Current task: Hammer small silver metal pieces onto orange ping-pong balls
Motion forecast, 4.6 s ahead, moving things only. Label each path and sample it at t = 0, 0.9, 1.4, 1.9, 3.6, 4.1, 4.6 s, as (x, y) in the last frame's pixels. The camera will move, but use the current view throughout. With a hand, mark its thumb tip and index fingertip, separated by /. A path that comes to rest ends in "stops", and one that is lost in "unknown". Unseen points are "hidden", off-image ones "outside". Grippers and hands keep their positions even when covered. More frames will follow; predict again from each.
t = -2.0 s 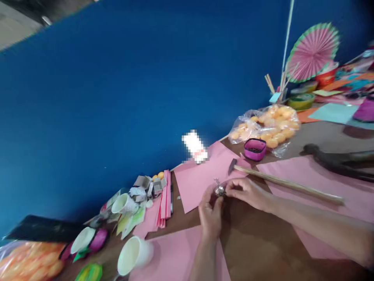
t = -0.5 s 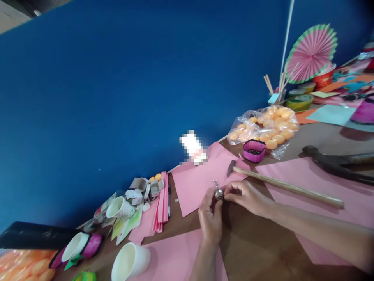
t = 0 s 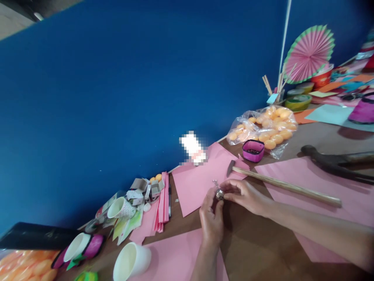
silver-studded ball: (220, 194) (209, 194) (209, 195) (207, 193) (207, 194) (205, 191) (205, 195)
small hammer with light wooden handle: (279, 183) (279, 183) (270, 190) (259, 198) (255, 209) (258, 205) (260, 206)
left hand: (221, 201)/(218, 187) (203, 194)/(207, 186) (203, 195)/(206, 187) (205, 195)/(203, 185) (208, 197)/(203, 187) (203, 196)/(201, 186) (200, 197)/(200, 187)
right hand: (224, 195)/(220, 189) (226, 185)/(222, 182) unknown

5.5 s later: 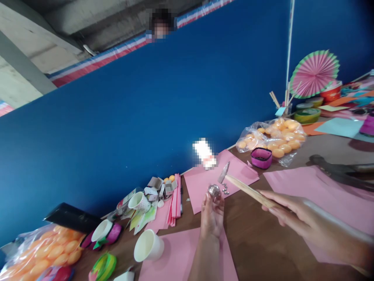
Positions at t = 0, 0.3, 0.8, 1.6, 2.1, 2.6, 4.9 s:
small hammer with light wooden handle: (269, 204) (269, 204) (265, 209) (264, 207) (265, 206) (267, 202) (287, 192)

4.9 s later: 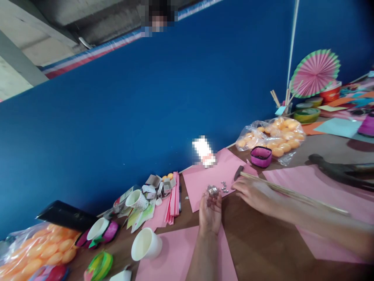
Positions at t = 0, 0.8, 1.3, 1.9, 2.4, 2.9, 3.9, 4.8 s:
silver-studded ball: (213, 191) (215, 189) (215, 188) (216, 190) (218, 189) (221, 187) (221, 187) (216, 189)
left hand: (208, 192)/(209, 188) (211, 192)/(210, 185) (211, 192)/(211, 185) (210, 191)/(213, 189) (213, 191)/(212, 185) (218, 191)/(215, 183) (218, 192)/(215, 182) (213, 191)/(211, 184)

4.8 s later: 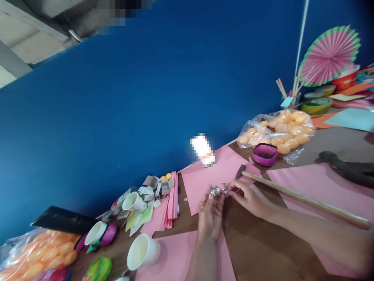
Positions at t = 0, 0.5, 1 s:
silver-studded ball: (216, 192) (210, 192) (200, 191)
left hand: (213, 195)/(211, 186) (208, 193)/(208, 188) (202, 187)/(198, 183)

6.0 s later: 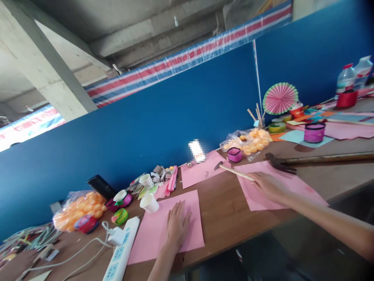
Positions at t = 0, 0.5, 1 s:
left hand: (188, 215)/(184, 204) (189, 214)/(188, 208) (197, 198)/(196, 193)

